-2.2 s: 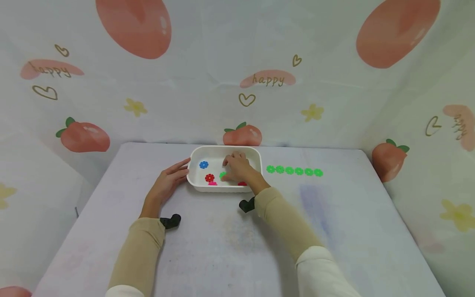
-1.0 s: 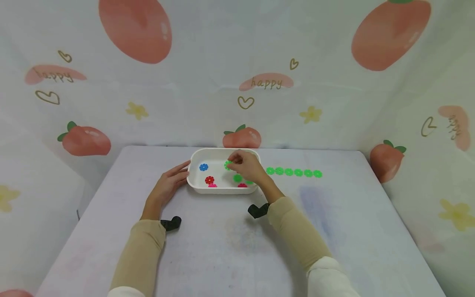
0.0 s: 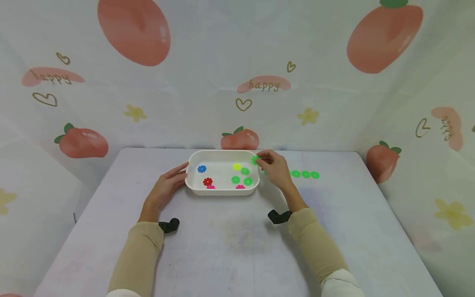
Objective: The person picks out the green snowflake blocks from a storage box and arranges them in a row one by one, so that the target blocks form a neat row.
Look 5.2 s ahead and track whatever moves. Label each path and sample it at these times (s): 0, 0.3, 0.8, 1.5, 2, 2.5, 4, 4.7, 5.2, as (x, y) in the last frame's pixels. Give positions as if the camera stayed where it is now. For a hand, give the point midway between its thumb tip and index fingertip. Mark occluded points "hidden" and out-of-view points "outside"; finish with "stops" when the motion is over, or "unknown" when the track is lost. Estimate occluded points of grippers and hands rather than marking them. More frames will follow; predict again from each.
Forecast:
green snowflake block: (255, 160) (264, 161) (282, 163) (310, 166) (323, 170) (324, 174) hidden hidden (323, 176)
right hand: (254, 158) (263, 158) (282, 160) (311, 163) (326, 168) (327, 172) (310, 156) (287, 159) (270, 161)

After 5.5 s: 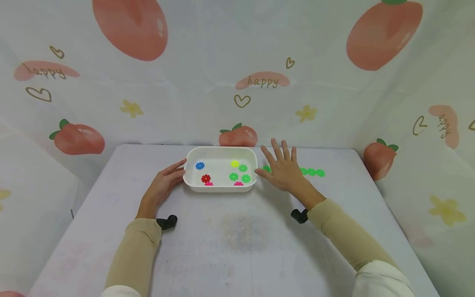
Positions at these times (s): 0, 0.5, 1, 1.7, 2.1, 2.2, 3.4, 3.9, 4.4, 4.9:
green snowflake block: (234, 177) (234, 177) (234, 177) (234, 177) (234, 177) (228, 179) (223, 175) (224, 168) (227, 161) (241, 154)
right hand: (257, 159) (241, 160) (230, 158) (221, 160) (216, 164) (215, 164) (215, 176) (215, 171) (222, 159) (240, 152)

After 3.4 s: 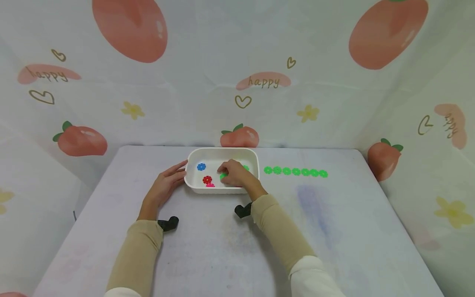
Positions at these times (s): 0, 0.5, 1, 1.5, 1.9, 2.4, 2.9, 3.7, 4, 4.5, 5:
green snowflake block: (223, 176) (225, 169) (227, 162) (242, 155) (255, 155) (272, 156) (284, 161) (318, 163) (327, 164) (333, 170) (333, 173)
right hand: (216, 177) (216, 173) (222, 160) (241, 153) (255, 152) (271, 153) (284, 159) (317, 161) (327, 162) (335, 169) (336, 172)

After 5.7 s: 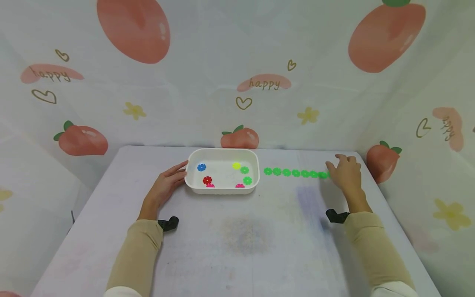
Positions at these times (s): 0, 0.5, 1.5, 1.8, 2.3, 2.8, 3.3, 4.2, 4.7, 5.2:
right hand: (332, 159) (319, 148) (285, 155) (276, 157) (260, 159) (242, 164) (226, 166) (217, 162) (213, 161) (212, 164)

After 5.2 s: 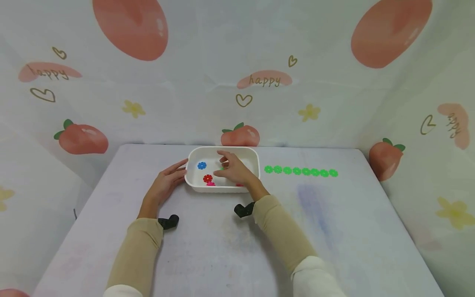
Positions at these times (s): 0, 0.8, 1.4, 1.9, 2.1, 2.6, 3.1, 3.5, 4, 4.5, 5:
green snowflake block: hidden (224, 174) (223, 173) (225, 162) (230, 157) (243, 152) (257, 153) (270, 157) (290, 161) (309, 165) (328, 166)
right hand: (212, 163) (218, 172) (216, 175) (218, 161) (222, 155) (240, 150) (256, 151) (269, 155) (289, 159) (311, 163) (329, 164)

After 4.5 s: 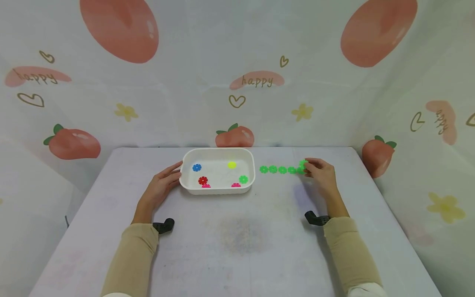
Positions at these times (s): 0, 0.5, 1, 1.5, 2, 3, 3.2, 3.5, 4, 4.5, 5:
green snowflake block: (304, 164) (322, 164) (334, 163) (338, 169) (335, 172) hidden hidden hidden (335, 173) stops
right hand: (305, 162) (323, 163) (337, 161) (341, 167) (340, 170) (316, 149) (309, 147) (298, 147) (285, 149) (271, 153) (253, 157)

